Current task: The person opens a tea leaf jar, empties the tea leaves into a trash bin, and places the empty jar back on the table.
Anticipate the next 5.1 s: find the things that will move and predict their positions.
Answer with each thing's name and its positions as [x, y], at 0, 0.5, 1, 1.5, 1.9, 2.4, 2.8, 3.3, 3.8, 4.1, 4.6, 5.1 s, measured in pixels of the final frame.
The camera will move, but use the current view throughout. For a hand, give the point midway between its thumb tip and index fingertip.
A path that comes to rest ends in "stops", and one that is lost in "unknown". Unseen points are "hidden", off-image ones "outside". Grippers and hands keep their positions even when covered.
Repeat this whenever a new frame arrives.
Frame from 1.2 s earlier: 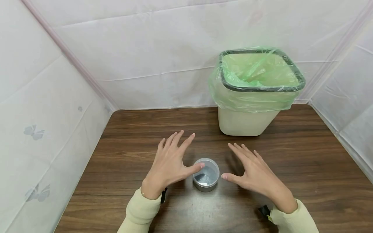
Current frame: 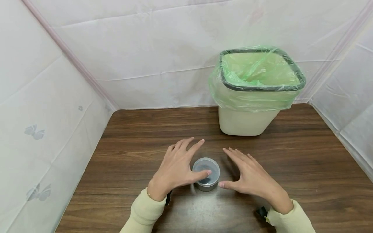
clear plastic jar of tea leaves: [206, 180] [206, 180] [206, 180] [206, 180] [206, 180] [211, 174] [210, 171] [212, 168] [213, 168] [215, 166] [218, 173] [221, 181]
clear round jar lid: [206, 172] [206, 172] [206, 172] [206, 172] [206, 172] [208, 170] [205, 166] [205, 164] [206, 163] [206, 163] [210, 169] [211, 178]
left hand: [203, 156] [206, 160] [209, 163] [212, 168] [213, 171] [211, 171] [209, 168] [209, 165] [211, 165] [213, 161] [219, 169] [221, 181]

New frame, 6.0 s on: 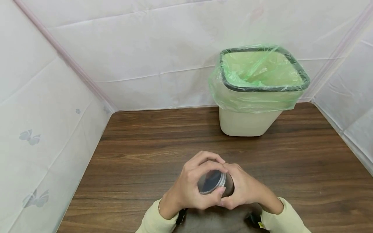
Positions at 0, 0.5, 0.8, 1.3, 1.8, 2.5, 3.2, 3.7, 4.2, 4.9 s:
clear plastic jar of tea leaves: [221, 183] [220, 175] [221, 175] [221, 174] [220, 179] [221, 184] [220, 175] [220, 173] [221, 173] [221, 179]
clear round jar lid: [212, 181] [211, 171] [211, 171] [211, 171] [209, 176] [211, 181] [208, 172] [209, 169] [209, 169] [210, 175]
left hand: [220, 180] [217, 164] [218, 164] [220, 169] [219, 179] [221, 185] [217, 168] [216, 164] [217, 165] [216, 171]
right hand: [210, 190] [207, 175] [208, 175] [209, 175] [208, 180] [208, 189] [207, 176] [208, 172] [209, 172] [206, 181]

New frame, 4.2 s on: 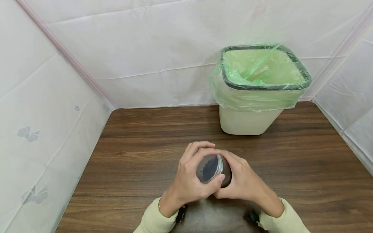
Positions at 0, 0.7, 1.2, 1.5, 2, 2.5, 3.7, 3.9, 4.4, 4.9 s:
clear plastic jar of tea leaves: [220, 172] [221, 177] [222, 184] [223, 186] [221, 179] [219, 169] [220, 173] [221, 179] [221, 178] [219, 169]
clear round jar lid: [209, 168] [209, 174] [211, 181] [212, 184] [210, 175] [207, 164] [209, 168] [209, 175] [209, 175] [206, 163]
left hand: [216, 164] [216, 170] [222, 181] [224, 190] [221, 174] [215, 159] [215, 169] [220, 177] [218, 173] [213, 157]
right hand: [208, 171] [206, 179] [211, 190] [212, 196] [209, 183] [209, 168] [208, 176] [209, 186] [207, 184] [207, 169]

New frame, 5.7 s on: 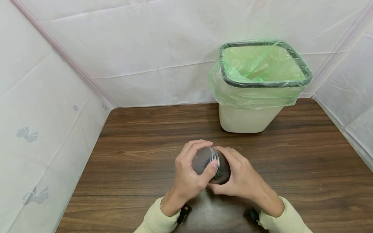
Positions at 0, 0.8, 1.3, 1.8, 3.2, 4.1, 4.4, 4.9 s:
clear plastic jar of tea leaves: [218, 166] [219, 165] [220, 164] [222, 159] [229, 155] [234, 153] [236, 153] [239, 152]
clear round jar lid: [205, 161] [200, 159] [200, 159] [197, 157] [195, 159] [197, 163] [198, 165] [200, 166]
left hand: [210, 153] [206, 151] [206, 151] [203, 150] [203, 155] [205, 159] [205, 160] [207, 162]
right hand: [206, 167] [208, 165] [209, 164] [213, 159] [222, 156] [227, 154] [229, 152] [233, 152]

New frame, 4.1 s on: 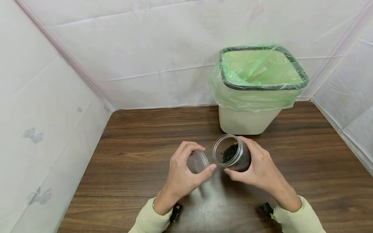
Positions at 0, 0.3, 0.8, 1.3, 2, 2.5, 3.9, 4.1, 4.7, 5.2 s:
clear plastic jar of tea leaves: [234, 154] [235, 154] [239, 152] [242, 151] [245, 149] [246, 147] [256, 142] [258, 141] [260, 141] [263, 140]
clear round jar lid: [198, 163] [198, 165] [201, 167] [201, 167] [201, 167] [201, 167] [203, 170] [204, 171] stops
left hand: [205, 159] [205, 160] [207, 162] [206, 163] [205, 164] [205, 165] [203, 171] [203, 173] stops
right hand: [227, 154] [229, 153] [233, 153] [235, 151] [239, 150] [240, 148] [251, 144] [253, 144] [255, 142] [257, 142]

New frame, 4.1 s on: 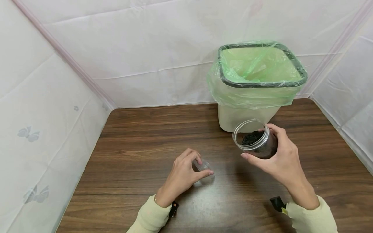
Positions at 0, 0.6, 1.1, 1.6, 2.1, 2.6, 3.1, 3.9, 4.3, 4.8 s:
clear plastic jar of tea leaves: [256, 139] [259, 139] [262, 138] [264, 137] [266, 136] [270, 134] [274, 132] [278, 129] [280, 128] [282, 127]
left hand: [202, 171] [200, 175] [202, 173] [203, 172] [202, 165] [203, 158] [203, 155] [206, 149] [208, 146] [211, 142]
right hand: [251, 142] [253, 140] [256, 140] [258, 139] [259, 137] [263, 135] [268, 133] [271, 129] [273, 127] [274, 126]

